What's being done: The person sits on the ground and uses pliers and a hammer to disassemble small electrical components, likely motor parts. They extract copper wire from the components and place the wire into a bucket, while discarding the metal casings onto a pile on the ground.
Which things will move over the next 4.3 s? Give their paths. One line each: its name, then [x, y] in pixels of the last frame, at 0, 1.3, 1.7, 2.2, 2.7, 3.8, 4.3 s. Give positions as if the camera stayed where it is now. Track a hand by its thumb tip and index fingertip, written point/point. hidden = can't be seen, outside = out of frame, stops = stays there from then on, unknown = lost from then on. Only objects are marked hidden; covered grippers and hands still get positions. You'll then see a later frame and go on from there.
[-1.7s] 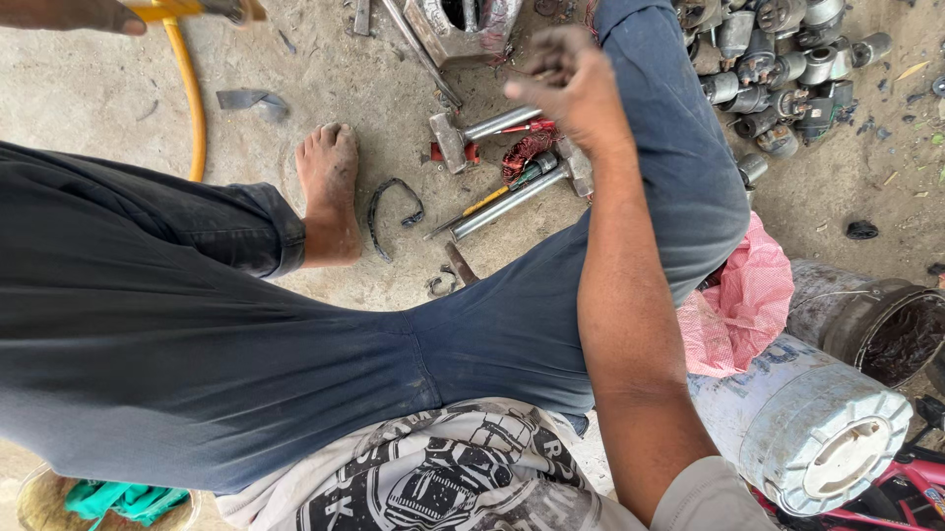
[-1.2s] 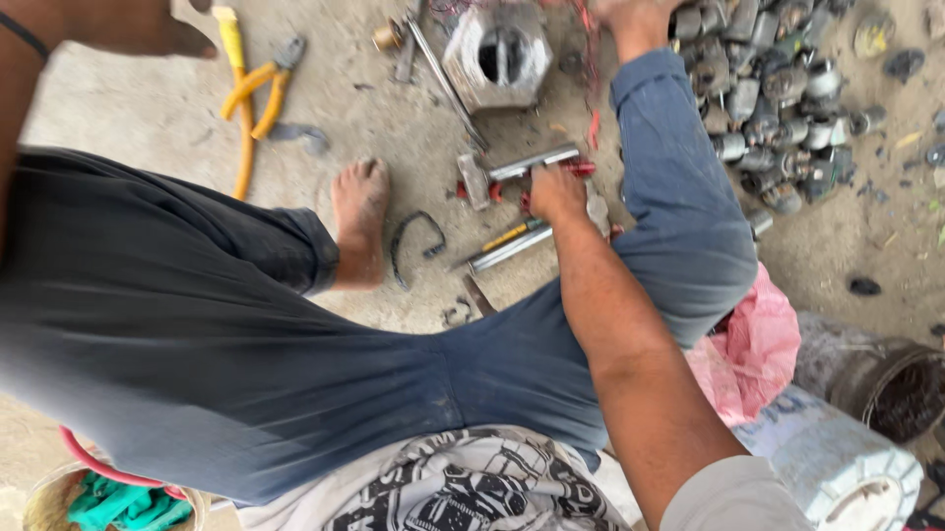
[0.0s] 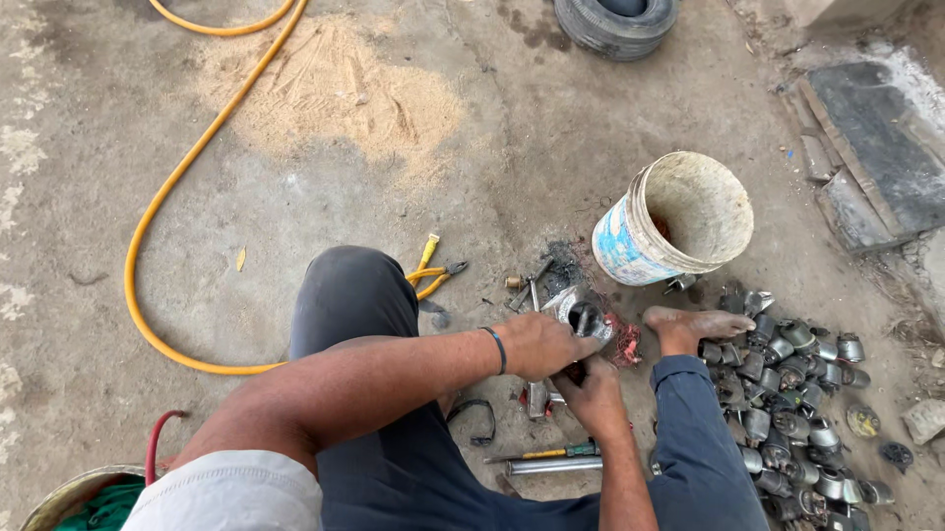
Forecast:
bundle of copper wire: hidden [645, 360] [595, 359] [608, 367] [582, 217] [657, 369] [639, 375]
left hand: [558, 358]/[573, 348] [580, 353]/[542, 351] [568, 336]/[550, 324] [570, 390]/[555, 374] [584, 251]/[576, 240] [673, 314]/[674, 303] [624, 379]/[615, 377]
right hand: [553, 375]/[564, 365] [711, 364]/[715, 367] [579, 384]/[626, 338] [591, 370]/[604, 355] [549, 355]/[557, 337] [598, 350]/[602, 343] [635, 347]/[647, 341]

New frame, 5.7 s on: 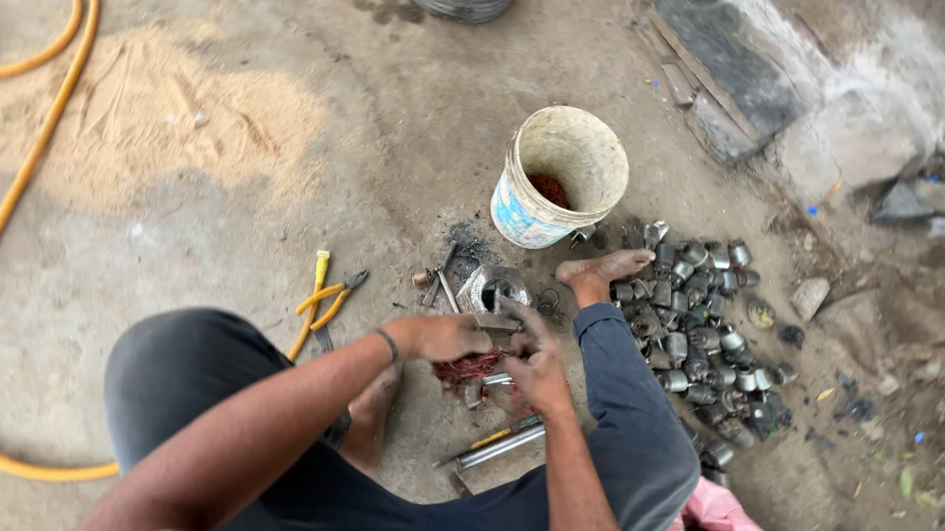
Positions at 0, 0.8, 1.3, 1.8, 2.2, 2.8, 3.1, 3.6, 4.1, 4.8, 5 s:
bundle of copper wire: [470, 369] [508, 321] [506, 315] [485, 336] [469, 352] [446, 375] [464, 312] [502, 321] [522, 357] [467, 300] [542, 420]
left hand: [500, 342]/[514, 322] [507, 271]/[499, 285] [522, 320]/[504, 297] [538, 359]/[521, 336] [529, 329]/[507, 320] [507, 304]/[486, 303] [468, 239]/[441, 260] [500, 248]/[474, 267] [523, 288]/[498, 298] [486, 264]/[474, 250] [539, 348]/[526, 340]
right hand: [501, 353]/[501, 306] [502, 329]/[523, 321] [469, 341]/[506, 300] [526, 338]/[509, 321] [476, 326]/[507, 310] [465, 336]/[480, 330] [443, 355]/[447, 352] [407, 370]/[411, 360] [421, 347]/[427, 334] [507, 380]/[503, 364] [521, 330]/[518, 318]

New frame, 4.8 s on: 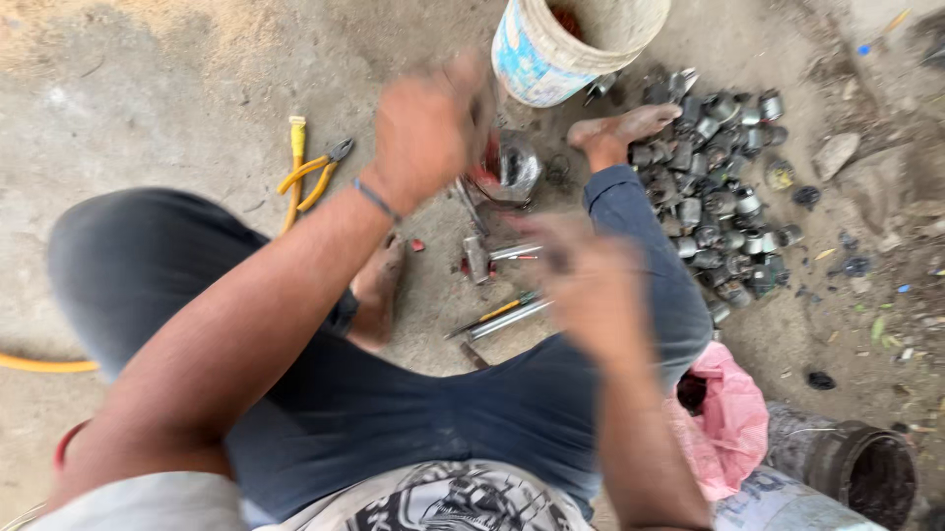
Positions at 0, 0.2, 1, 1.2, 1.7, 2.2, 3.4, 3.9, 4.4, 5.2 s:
bundle of copper wire: [487, 170] [572, 300] [517, 166] [535, 211] [549, 193] [530, 317] [556, 212] [545, 243] [532, 277] [521, 275]
left hand: [509, 122]/[495, 103] [575, 224]/[560, 215] [521, 95]/[502, 103] [546, 166]/[534, 145] [548, 148]/[521, 143] [575, 276]/[563, 259] [588, 248]/[555, 182] [614, 219]/[562, 224] [617, 248]/[551, 253] [600, 237]/[538, 244]
right hand: [530, 259]/[525, 242] [545, 203]/[541, 190] [513, 236]/[522, 247] [564, 207]/[573, 197] [488, 205]/[556, 157] [512, 286]/[518, 239] [580, 222]/[552, 194] [537, 222]/[532, 202] [496, 279]/[507, 262] [483, 271]/[498, 254]

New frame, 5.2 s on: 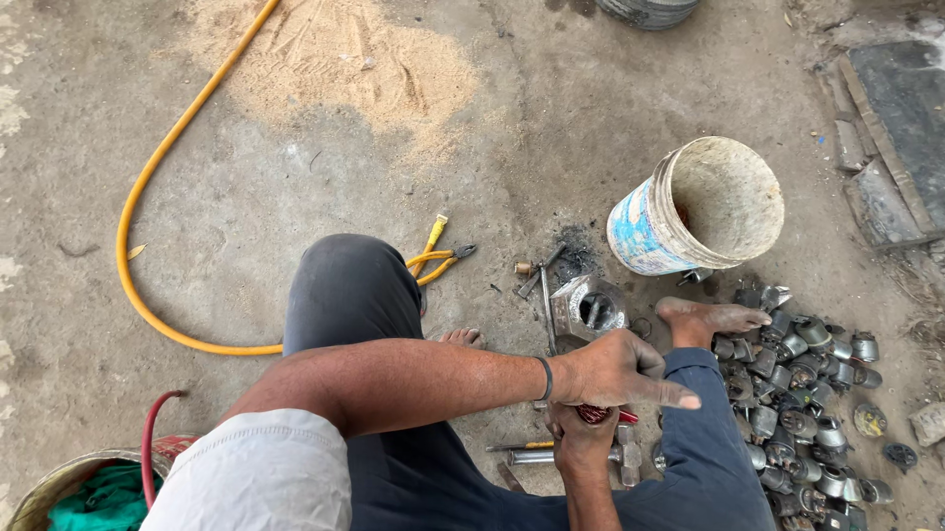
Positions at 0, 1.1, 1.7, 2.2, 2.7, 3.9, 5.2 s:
yellow-handled pliers: [440, 260] [440, 260] [440, 260] [440, 260] [440, 260] [440, 260] [579, 370]
bundle of copper wire: [594, 413] hidden hidden [559, 386] hidden hidden hidden
left hand: [684, 405]/[622, 390] [649, 380]/[621, 349] [633, 404]/[603, 389] [640, 355]/[645, 316] [597, 204]/[591, 202] [519, 276]/[524, 268] [632, 359]/[629, 330]
right hand: [554, 395]/[573, 386] [591, 367]/[610, 363] [565, 386]/[578, 371] [576, 376]/[575, 358] [844, 265]/[840, 247] [616, 347]/[620, 340] [576, 357]/[567, 344]

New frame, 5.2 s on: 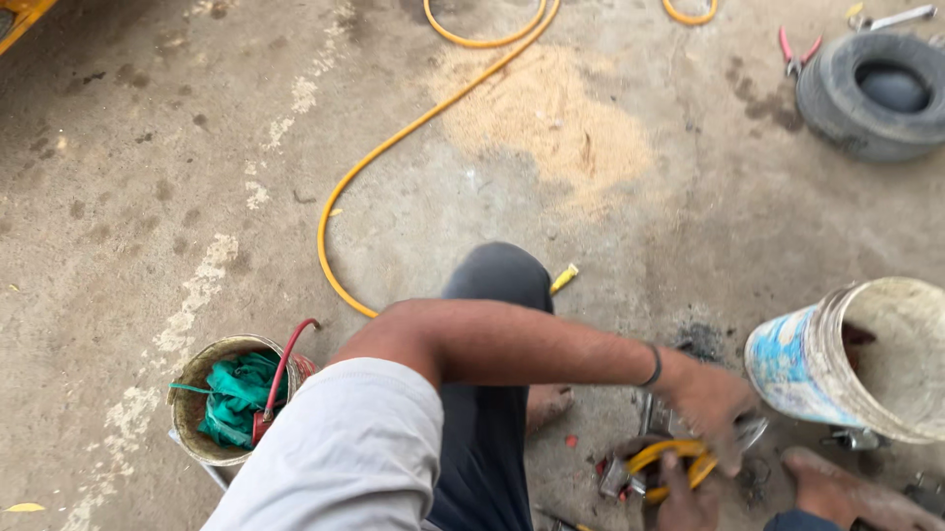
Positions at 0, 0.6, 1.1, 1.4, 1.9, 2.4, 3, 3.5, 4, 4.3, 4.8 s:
yellow-handled pliers: [664, 463] [711, 457] outside [754, 511] [687, 462] [689, 441] [660, 426] [672, 440] [636, 463] [629, 437] [630, 472]
small brass-coloured bobbin: [643, 336] [643, 336] [643, 336] [643, 336] [680, 325] [837, 384] [798, 375] [797, 372] [788, 382] [779, 350] [774, 376]
left hand: [732, 473]/[739, 445] [704, 312]/[692, 303] [590, 334]/[599, 327] [605, 316]/[607, 305] [644, 332]/[643, 326] [781, 360]/[770, 376] [737, 354]/[745, 372] [750, 370]/[750, 383] [756, 441]/[722, 458] [753, 401]/[719, 413] [719, 423]/[694, 447]
right hand: [664, 453]/[659, 436] [682, 451]/[666, 447] [753, 526]/[743, 525] [725, 503]/[712, 500] [664, 469]/[655, 473] [666, 450]/[657, 448] [643, 436]/[628, 421] [660, 449]/[634, 442] [629, 479]/[598, 464] [612, 447]/[595, 444] [645, 500]/[608, 459]

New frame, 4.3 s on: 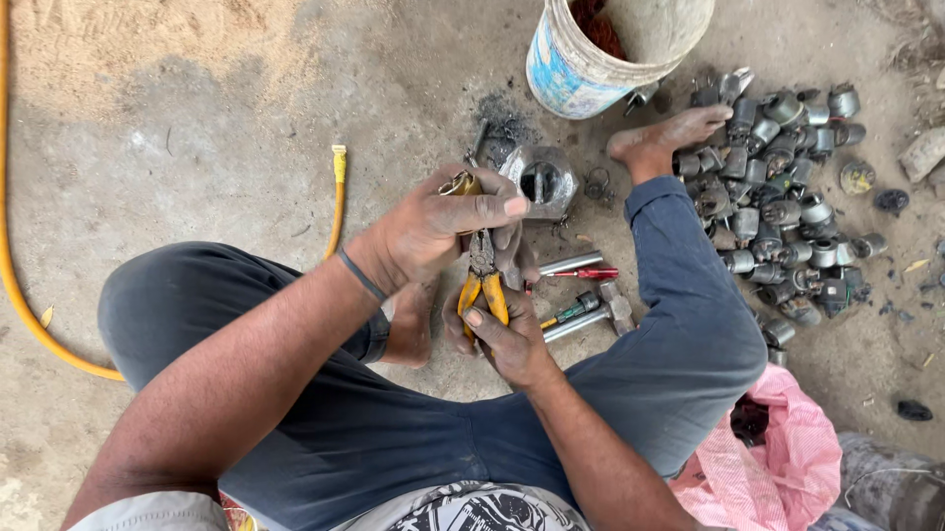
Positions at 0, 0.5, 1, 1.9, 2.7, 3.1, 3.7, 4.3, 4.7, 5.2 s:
yellow-handled pliers: [481, 280] [497, 317] [520, 243] [475, 225] [482, 220] [483, 216] [485, 192] [528, 251] [516, 241] [509, 220]
small brass-coloured bobbin: [461, 187] [478, 205] [538, 169] [515, 204] [514, 194] [513, 189] [527, 155] [603, 201] [582, 186] [576, 187]
steel-handled hammer: [563, 264] [563, 264] [563, 264] [527, 273] [658, 165] [598, 152] [535, 267] [544, 293] stops
left hand: [521, 198]/[509, 228] [514, 239]/[515, 268] [546, 283]/[515, 266] [464, 223]/[463, 214] [464, 227]/[464, 217] [466, 225]/[467, 216] [469, 204]/[474, 190] [526, 287]/[524, 271] [504, 261]/[505, 235] [481, 228]/[483, 214]
right hand: [469, 311]/[459, 316] [514, 341]/[470, 330] [502, 273]/[495, 274] [547, 271]/[537, 260] [596, 196]/[585, 189] [570, 177]/[570, 190] [518, 246]/[538, 236] [615, 199]/[586, 195] [576, 179]/[558, 180] [575, 179]/[564, 189]

